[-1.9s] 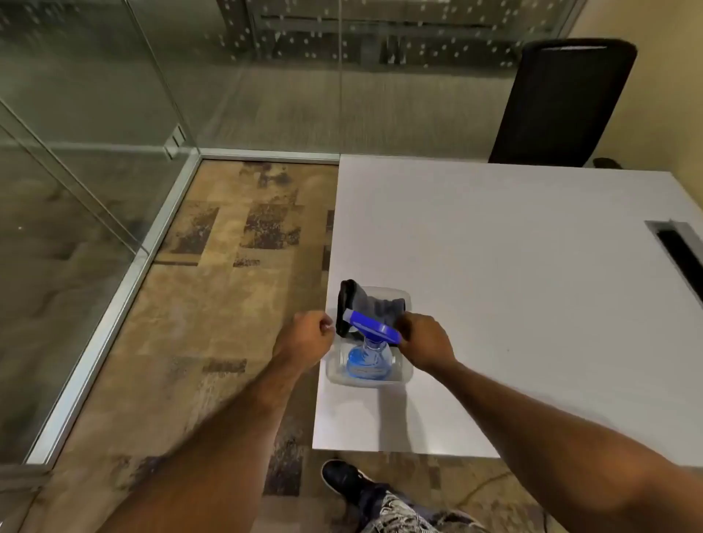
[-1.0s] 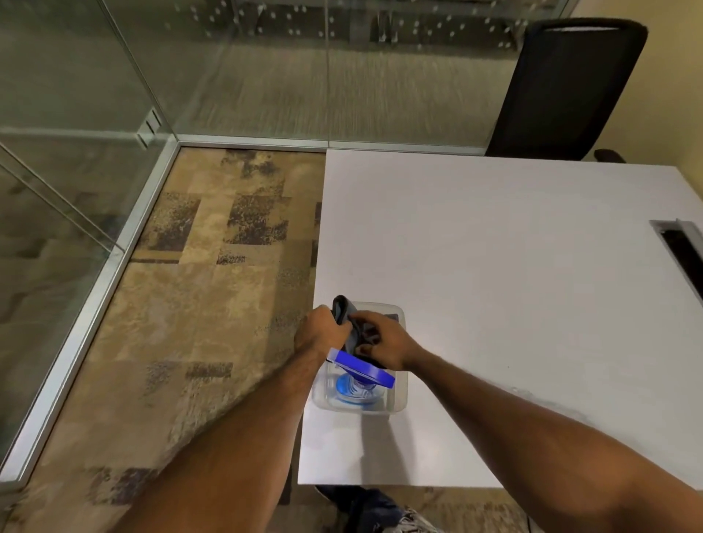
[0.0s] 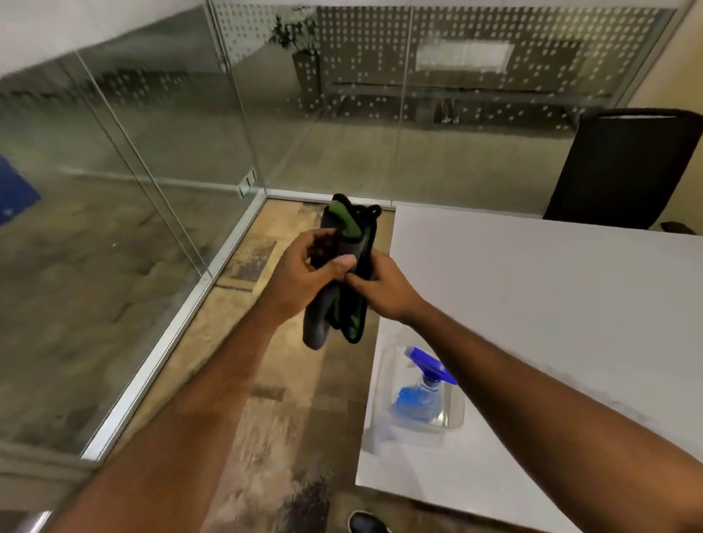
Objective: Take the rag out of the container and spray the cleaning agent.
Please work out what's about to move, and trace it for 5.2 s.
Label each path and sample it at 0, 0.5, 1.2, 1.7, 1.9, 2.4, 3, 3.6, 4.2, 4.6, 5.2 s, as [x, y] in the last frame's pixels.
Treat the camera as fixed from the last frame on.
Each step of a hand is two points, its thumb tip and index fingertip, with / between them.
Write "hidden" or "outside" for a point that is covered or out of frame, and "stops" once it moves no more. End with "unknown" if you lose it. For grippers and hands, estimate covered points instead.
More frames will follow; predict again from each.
grey and green microfiber rag: [342, 275] [275, 342] [240, 387] [247, 414] [242, 414] [255, 397] [255, 384] [219, 368] [185, 377] stops
blue spray bottle: [423, 389] [423, 389] [423, 389] [423, 389] [423, 389] [423, 389] [413, 380] [342, 384] [321, 413] [322, 419] [320, 419]
left hand: [349, 256]/[338, 237] [252, 318]/[259, 312] [158, 355]/[197, 350] [201, 410]/[226, 393] [202, 414]/[225, 391] [223, 391]/[241, 381] [232, 383]/[252, 366] [201, 375]/[227, 358] [169, 391]/[198, 360] [172, 384]/[188, 357] [171, 384]/[186, 358]
right hand: [342, 273]/[338, 260] [302, 321]/[293, 314] [276, 362]/[272, 346] [298, 377]/[310, 361] [349, 423]/[362, 434] [411, 391]/[435, 366] [401, 364]/[401, 347] [295, 356]/[301, 347] [256, 379]/[274, 375] [253, 382]/[271, 362] [254, 384]/[266, 368]

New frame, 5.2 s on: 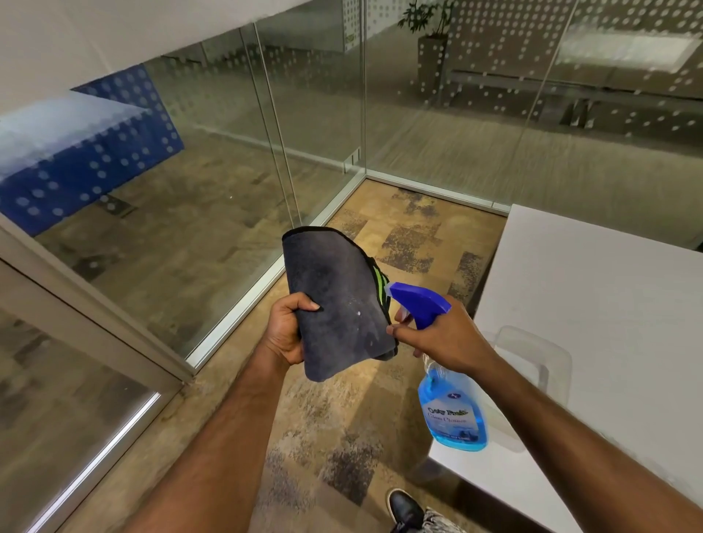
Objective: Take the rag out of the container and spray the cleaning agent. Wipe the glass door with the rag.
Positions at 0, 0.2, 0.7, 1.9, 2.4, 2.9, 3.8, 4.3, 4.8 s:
grey and green microfiber rag: [337, 302] [339, 302] [343, 305] [376, 319] [369, 327] [313, 352] [70, 338] [27, 254] outside
blue spray bottle: [446, 375] [440, 367] [442, 358] [526, 380] [527, 385] [527, 385] hidden hidden hidden
left hand: [320, 308]/[336, 291] [322, 307]/[340, 291] [325, 309]/[342, 293] [350, 316]/[370, 303] [344, 321]/[362, 305] [261, 343]/[285, 330] outside/[38, 306] outside outside
right hand: [390, 327]/[401, 317] [390, 321]/[400, 317] [410, 320]/[409, 298] [523, 363]/[525, 345] [528, 398]/[570, 392] [384, 340]/[359, 355] [102, 301]/[110, 303] [37, 233]/[47, 242] outside

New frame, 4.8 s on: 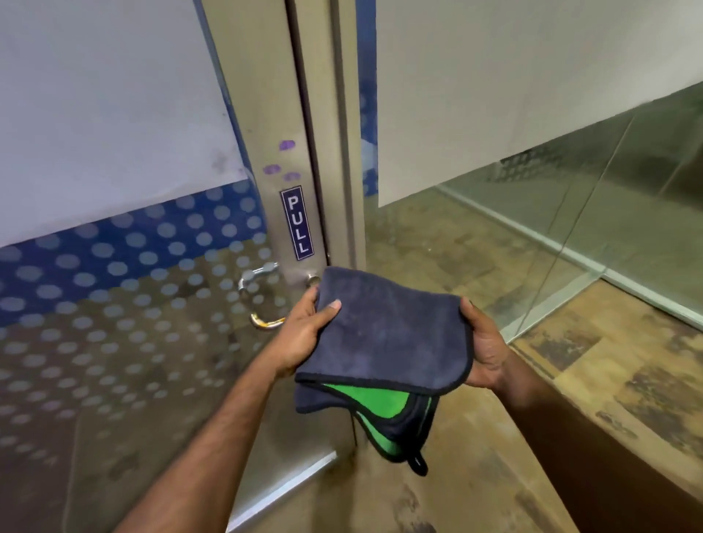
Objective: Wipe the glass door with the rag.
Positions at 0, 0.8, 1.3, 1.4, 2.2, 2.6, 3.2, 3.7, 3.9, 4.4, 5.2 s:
grey and green microfiber rag: [384, 349] [278, 167] [303, 167] [299, 166] [314, 167] [322, 183] [326, 179] [328, 211] [308, 183] [308, 191] [321, 240]
left hand: [338, 304]/[342, 289] [188, 129]/[185, 76] [202, 129]/[199, 69] [205, 128]/[200, 68] [215, 130]/[204, 65] [213, 132]/[203, 65] [217, 146]/[215, 88] [211, 155]/[205, 96] [210, 163]/[203, 103] [211, 173]/[203, 114] [211, 172]/[203, 113]
right hand: [454, 304]/[410, 309] [248, 176]/[278, 121] [262, 172]/[290, 129] [253, 180]/[280, 129] [280, 194]/[292, 140] [287, 214]/[291, 162] [293, 206]/[300, 154] [300, 243]/[303, 195] [264, 210]/[277, 150] [265, 212]/[281, 158] [293, 271]/[283, 224]

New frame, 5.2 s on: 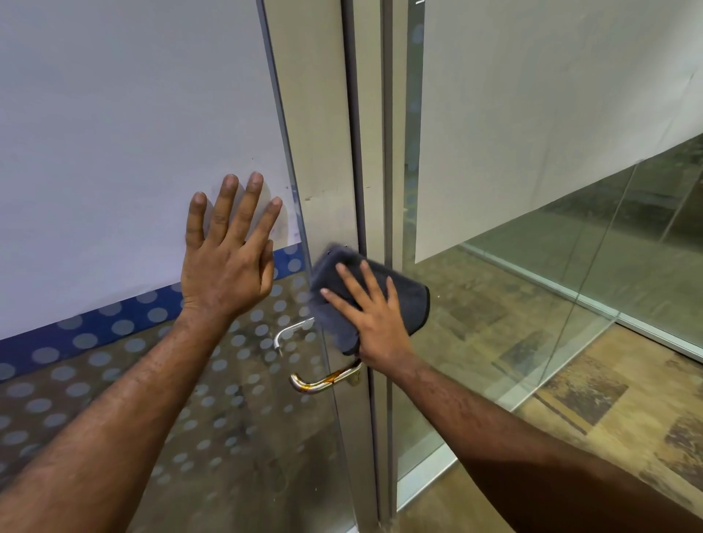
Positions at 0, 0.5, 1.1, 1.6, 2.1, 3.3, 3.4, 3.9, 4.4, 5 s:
grey and green microfiber rag: [365, 298] [357, 303] [372, 322] [373, 352] [374, 354] [361, 375] [366, 377] [343, 384] [345, 387] [336, 389]
left hand: [271, 238]/[271, 186] [269, 239]/[270, 187] [271, 289]/[280, 241] [272, 296]/[278, 250] [273, 294]/[277, 249] [271, 304]/[280, 255] [271, 305]/[280, 255] [272, 304]/[280, 255] [268, 306]/[280, 257] [268, 307]/[280, 260]
right hand: [336, 329]/[328, 283] [332, 338]/[317, 291] [350, 352]/[332, 309] [366, 372]/[349, 339] [381, 370]/[358, 337] [326, 410]/[319, 359] [329, 414]/[320, 364] [331, 381]/[336, 349] [311, 400]/[322, 361] [298, 406]/[307, 359]

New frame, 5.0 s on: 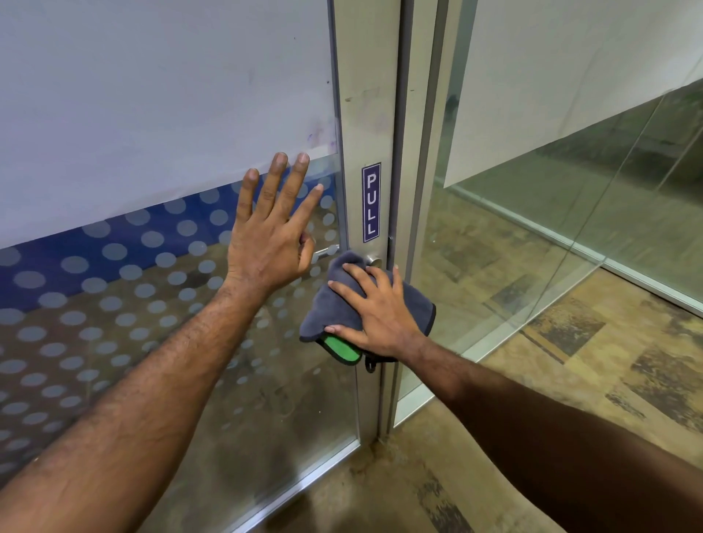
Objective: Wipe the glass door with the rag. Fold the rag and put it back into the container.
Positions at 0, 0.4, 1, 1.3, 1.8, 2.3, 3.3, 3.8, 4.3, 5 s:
grey and green microfiber rag: [365, 310] [364, 309] [371, 309] [365, 311] [385, 313] [375, 318] [388, 309] [393, 331] [413, 361] [452, 350]
left hand: [300, 225]/[313, 172] [301, 225]/[312, 175] [300, 222]/[315, 172] [298, 225]/[313, 174] [302, 225]/[314, 175] [305, 223]/[314, 175] [310, 229]/[318, 184] [309, 244]/[315, 198] [332, 281]/[333, 240] [442, 319]/[433, 317]
right hand: [329, 324]/[334, 282] [329, 337]/[317, 306] [345, 338]/[329, 318] [352, 288]/[361, 263] [374, 282]/[384, 264] [370, 277]/[374, 261] [385, 325]/[375, 301] [394, 293]/[392, 281] [402, 332]/[406, 300] [471, 341]/[479, 292]

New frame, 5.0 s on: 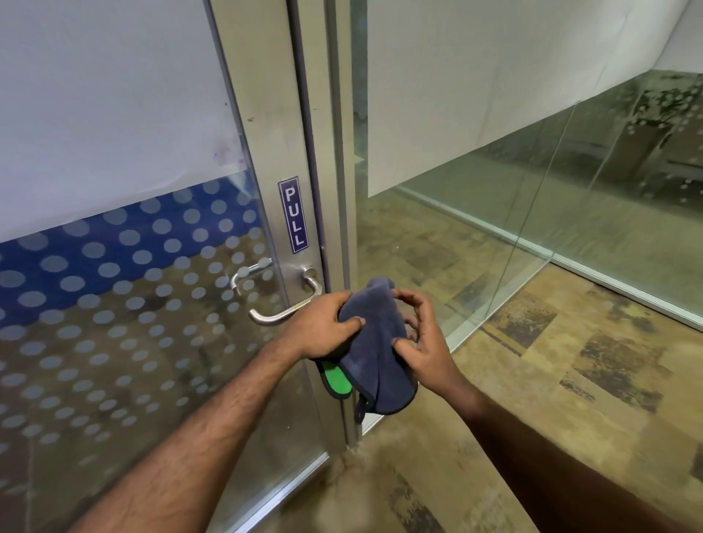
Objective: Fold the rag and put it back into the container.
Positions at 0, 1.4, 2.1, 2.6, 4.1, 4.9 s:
grey and green microfiber rag: [373, 349] [463, 334] [501, 366] [524, 363] [666, 384] outside
left hand: [362, 321]/[356, 319] [389, 306]/[404, 302] [455, 345]/[442, 328] [473, 340]/[457, 332] [608, 371]/[598, 356] outside
right hand: [391, 339]/[395, 292] [520, 321]/[496, 301] [541, 351]/[521, 336] [567, 354]/[572, 301] outside outside

